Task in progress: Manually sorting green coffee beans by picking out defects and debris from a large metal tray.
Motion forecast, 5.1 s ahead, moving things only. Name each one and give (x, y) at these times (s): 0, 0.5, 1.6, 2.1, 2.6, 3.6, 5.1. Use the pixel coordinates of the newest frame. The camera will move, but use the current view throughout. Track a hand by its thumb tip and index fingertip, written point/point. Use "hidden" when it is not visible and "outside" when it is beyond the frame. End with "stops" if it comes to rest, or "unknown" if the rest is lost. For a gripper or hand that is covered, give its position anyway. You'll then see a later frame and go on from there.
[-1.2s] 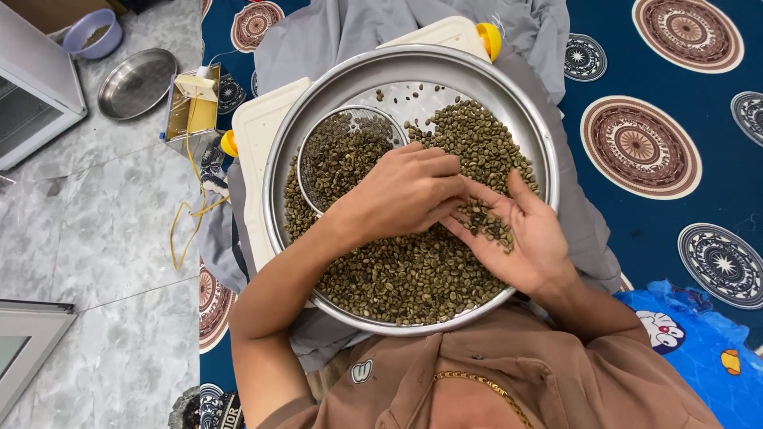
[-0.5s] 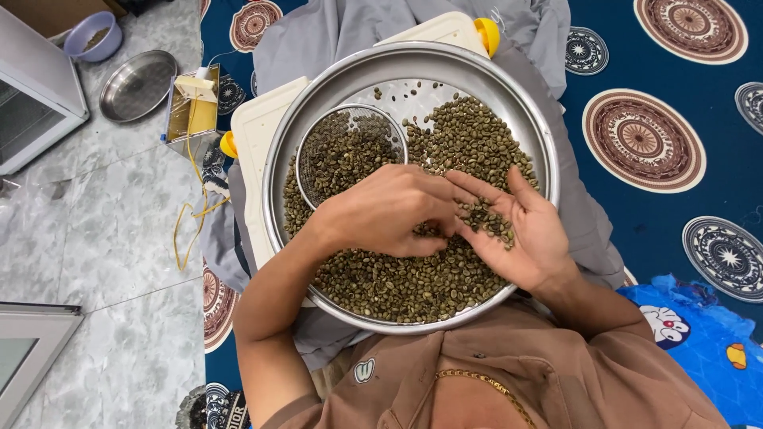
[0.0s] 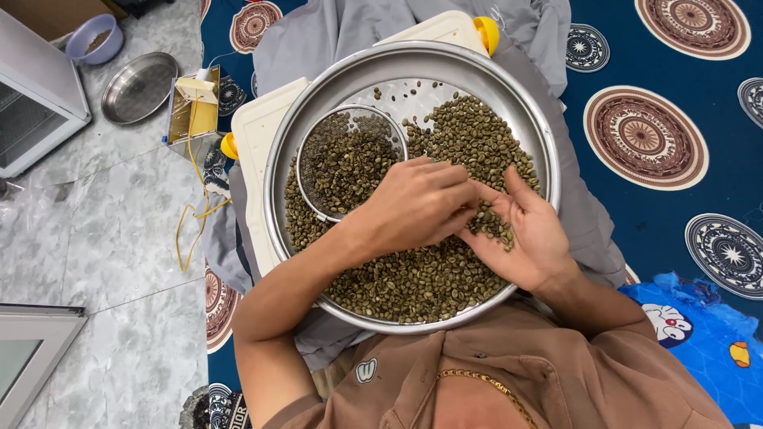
round metal mesh strainer with beans: (352, 162) (352, 162) (352, 162) (352, 162) (352, 162) (352, 162) (382, 95)
left hand: (470, 207)/(470, 201) (467, 213)/(467, 209) (471, 205)/(475, 204) (488, 209)/(493, 214) (493, 206)/(498, 210) (263, 99)/(257, 94) unknown
right hand: (519, 163)/(454, 173) (514, 164)/(451, 175) (511, 170)/(459, 179) (518, 165)/(470, 181) (518, 169)/(484, 186) (323, 82)/(304, 107) (410, 43)/(401, 24)

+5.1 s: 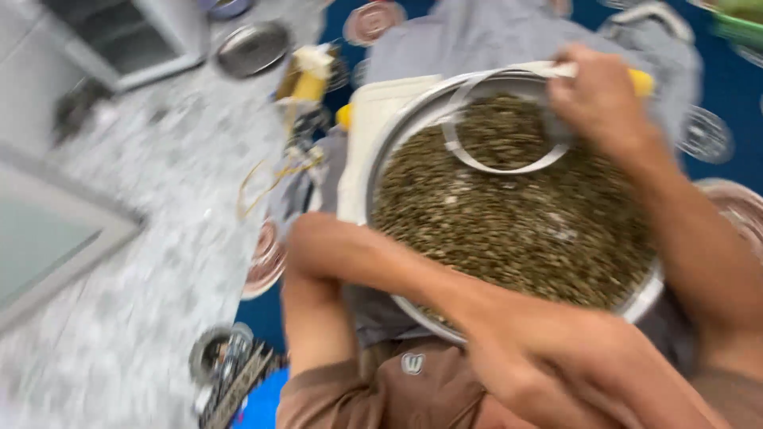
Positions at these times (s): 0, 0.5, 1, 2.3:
round metal mesh strainer with beans: (508, 122) (495, 145) (492, 158) (492, 158)
right hand: (562, 84)/(559, 65) (522, 86)/(528, 58) (589, 224)/(586, 175) unknown

